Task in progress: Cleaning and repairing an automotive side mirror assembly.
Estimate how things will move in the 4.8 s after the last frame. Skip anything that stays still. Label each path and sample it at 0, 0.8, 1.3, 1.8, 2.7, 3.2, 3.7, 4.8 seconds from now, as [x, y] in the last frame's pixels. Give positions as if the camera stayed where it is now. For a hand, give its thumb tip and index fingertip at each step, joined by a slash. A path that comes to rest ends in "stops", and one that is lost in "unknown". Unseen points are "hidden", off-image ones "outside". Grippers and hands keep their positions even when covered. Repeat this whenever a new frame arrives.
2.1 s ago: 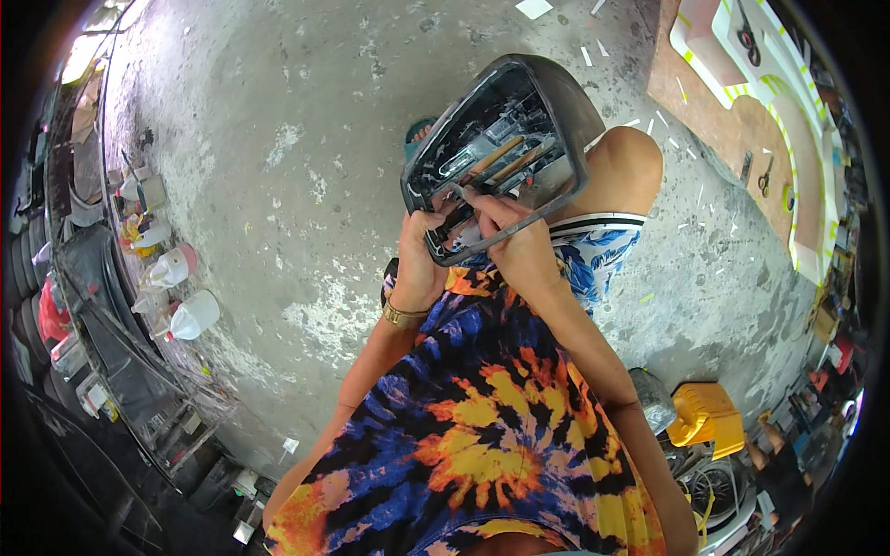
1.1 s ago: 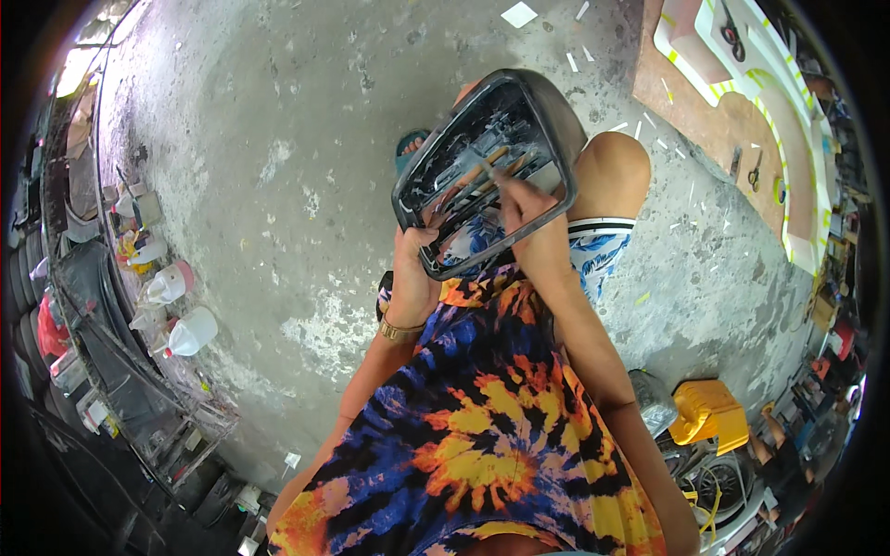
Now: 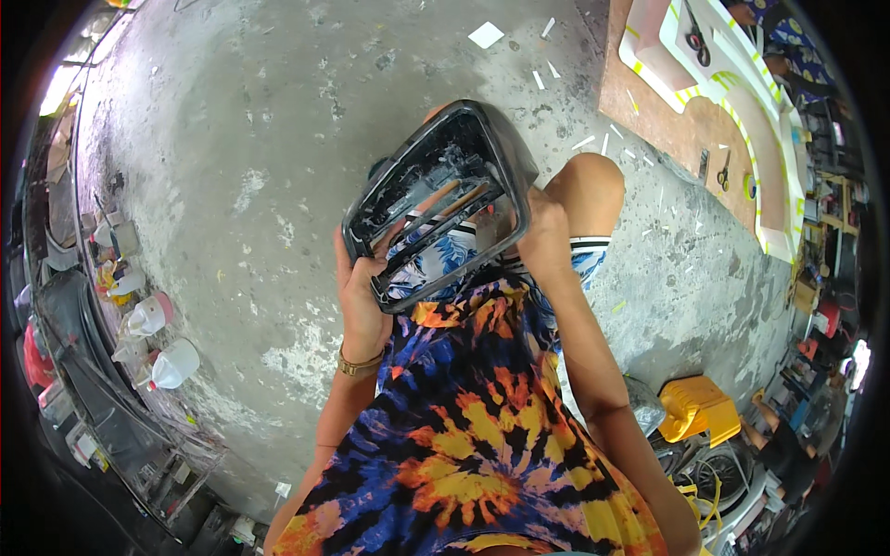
small gray sandpaper piece: hidden [471, 183] [465, 191] [483, 187] [479, 187] [462, 203] [484, 191] hidden
right hand: [506, 210]/[503, 196] [490, 207]/[477, 187] [491, 213]/[479, 193] [505, 218]/[494, 193] [510, 223]/[487, 195] [496, 220]/[477, 202] [511, 219]/[501, 205] [502, 205]/[495, 179]

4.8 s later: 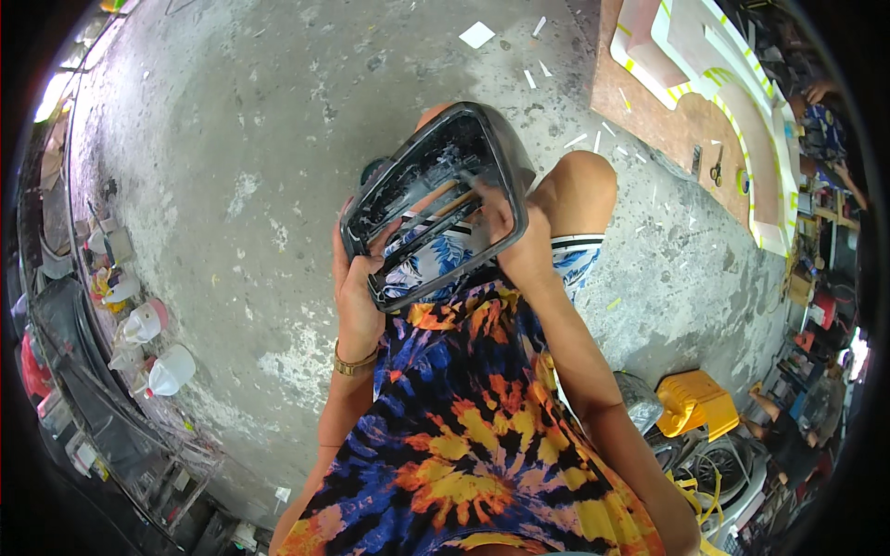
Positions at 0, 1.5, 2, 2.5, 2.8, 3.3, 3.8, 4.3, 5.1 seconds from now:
black side mirror housing: [437, 203] [436, 202] [440, 209] [412, 182] [427, 169] [422, 165] [427, 167] [405, 177] [420, 148]
small gray sandpaper piece: hidden hidden [458, 200] [481, 231] [577, 291] [431, 200] [412, 186] hidden hidden
left hand: [378, 263]/[361, 200] [376, 261]/[365, 203] [367, 210]/[370, 190] [383, 151]/[388, 137] [405, 197]/[376, 153] [357, 185]/[334, 120] [358, 190]/[348, 117] [355, 204]/[329, 138] [337, 173]/[327, 103]
right hand: [495, 205]/[488, 179] [495, 199]/[479, 176] [482, 212]/[467, 193] [519, 233]/[507, 210] [574, 295]/[563, 270] [453, 212]/[439, 190] [438, 203]/[420, 185] [416, 203]/[400, 193] [397, 190]/[392, 182]

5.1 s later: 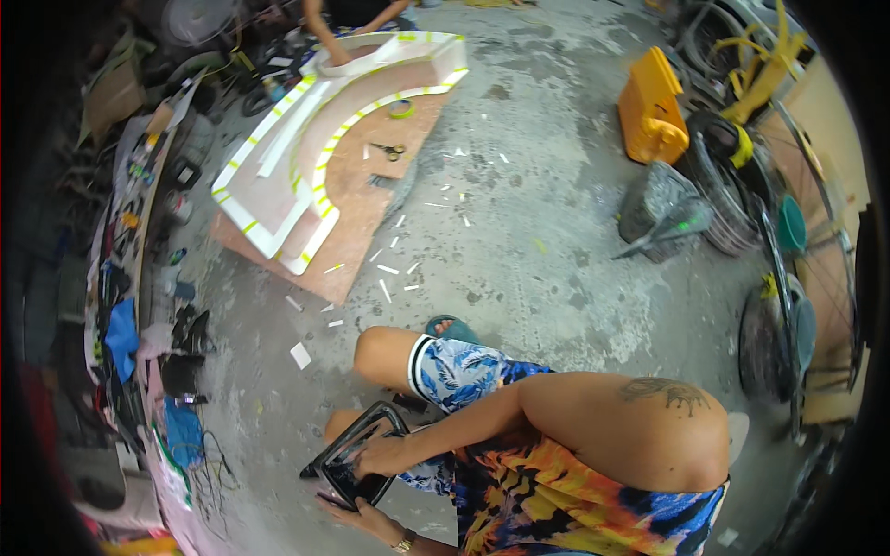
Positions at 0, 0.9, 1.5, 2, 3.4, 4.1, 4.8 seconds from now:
black side mirror housing: [356, 453] [350, 461] [361, 464] [360, 461] [365, 469] stops
small gray sandpaper piece: hidden hidden [371, 469] [360, 463] [389, 404] [396, 401] [384, 398]
left hand: [360, 504]/[315, 499] [361, 489]/[326, 495] [370, 500]/[330, 501] [367, 499]/[325, 497] [388, 500]/[358, 511] [438, 432]/[400, 427] [429, 452]/[403, 442]
right hand: [374, 477]/[370, 478] [384, 451]/[374, 455] [388, 460]/[373, 466] [383, 454]/[370, 459] [391, 417]/[381, 408] [394, 417]/[388, 406] [386, 414]/[380, 406]

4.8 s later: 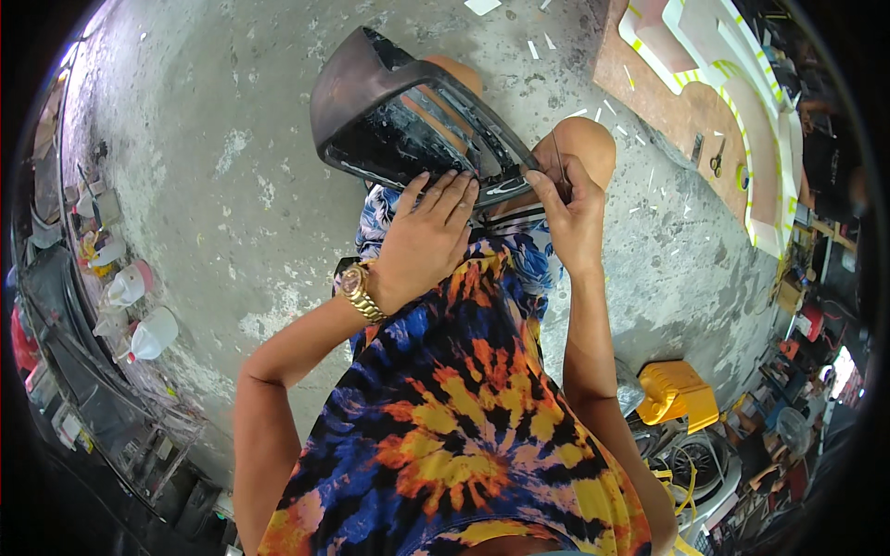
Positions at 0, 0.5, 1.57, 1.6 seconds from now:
small gray sandpaper piece: [558, 174] [551, 193] [557, 189] [558, 189]
left hand: [461, 229]/[472, 188] [474, 232]/[486, 185] [493, 175]/[493, 163] [494, 175]/[494, 165]
right hand: [532, 173]/[538, 162] [526, 194]/[536, 179] [535, 190]/[541, 172] [535, 189]/[541, 172]

